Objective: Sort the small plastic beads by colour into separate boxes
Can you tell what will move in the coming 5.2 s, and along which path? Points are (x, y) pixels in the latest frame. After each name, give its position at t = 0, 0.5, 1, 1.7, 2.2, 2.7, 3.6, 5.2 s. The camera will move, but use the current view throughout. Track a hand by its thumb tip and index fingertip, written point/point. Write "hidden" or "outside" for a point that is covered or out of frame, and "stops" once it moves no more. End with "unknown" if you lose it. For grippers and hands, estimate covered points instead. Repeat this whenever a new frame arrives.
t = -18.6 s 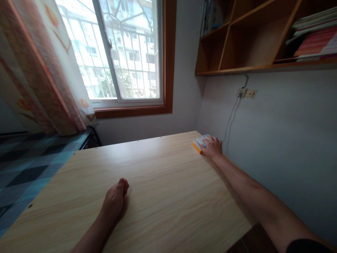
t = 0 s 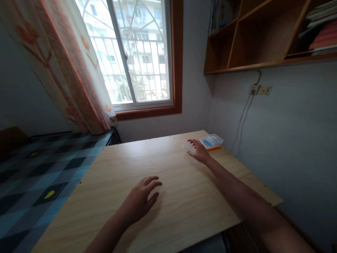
small clear plastic box: (189, 148) (159, 178) (158, 179) (157, 184) (163, 175) (149, 183) (161, 171) hidden
bright yellow beads: hidden hidden hidden (153, 186) (161, 173) (160, 177) (156, 186) (156, 186)
left hand: (156, 191)/(162, 185) (159, 181)/(160, 171) (157, 186)/(161, 175) (150, 171)/(153, 178) (161, 186)/(156, 173) (162, 186)/(158, 173) (154, 176)/(155, 169) unknown
right hand: (190, 152)/(187, 142) (161, 183)/(161, 162) (158, 187)/(157, 176) (161, 192)/(159, 167) (167, 182)/(161, 169) (160, 188)/(149, 186) (165, 177)/(164, 165) (217, 139)/(222, 131)

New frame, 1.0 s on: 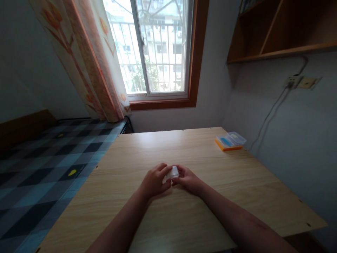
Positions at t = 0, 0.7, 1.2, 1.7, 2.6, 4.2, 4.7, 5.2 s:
small clear plastic box: (171, 174) (170, 178) (176, 170) (161, 176) (174, 166) hidden (120, 146) (119, 152)
larger clear plastic box: (236, 138) (236, 138) (236, 138) (236, 138) (236, 138) (235, 137) (235, 134) (181, 153)
bright yellow beads: hidden (165, 179) (173, 167) (172, 171) (168, 180) stops
left hand: (169, 180)/(174, 170) (163, 164)/(165, 172) (172, 181)/(168, 166) (173, 180)/(169, 166) (166, 169)/(167, 162) unknown
right hand: (171, 182)/(169, 170) (174, 187)/(171, 160) (179, 177)/(174, 163) (172, 182)/(161, 179) (177, 172)/(177, 159) (237, 137)/(245, 129) (233, 137)/(241, 129) (187, 158)/(188, 141)

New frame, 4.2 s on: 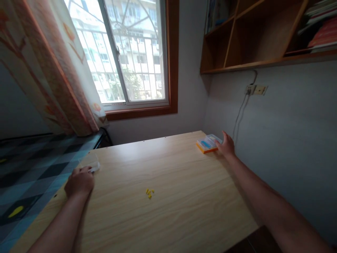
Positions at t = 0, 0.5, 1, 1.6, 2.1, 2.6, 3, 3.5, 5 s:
larger clear plastic box: (214, 140) (214, 138) (161, 167) (152, 188) (151, 191) (163, 179) (146, 189) (128, 208) (112, 158)
pale yellow beads: hidden hidden hidden hidden (150, 188) (164, 173) hidden hidden (154, 191)
right hand: (215, 140)/(221, 132) (212, 140)/(218, 133) (168, 168)/(169, 150) (155, 194)/(152, 172) (157, 198)/(157, 167) (168, 186)/(162, 163) (162, 194)/(145, 177) (153, 204)/(141, 204) (212, 146)/(210, 142)

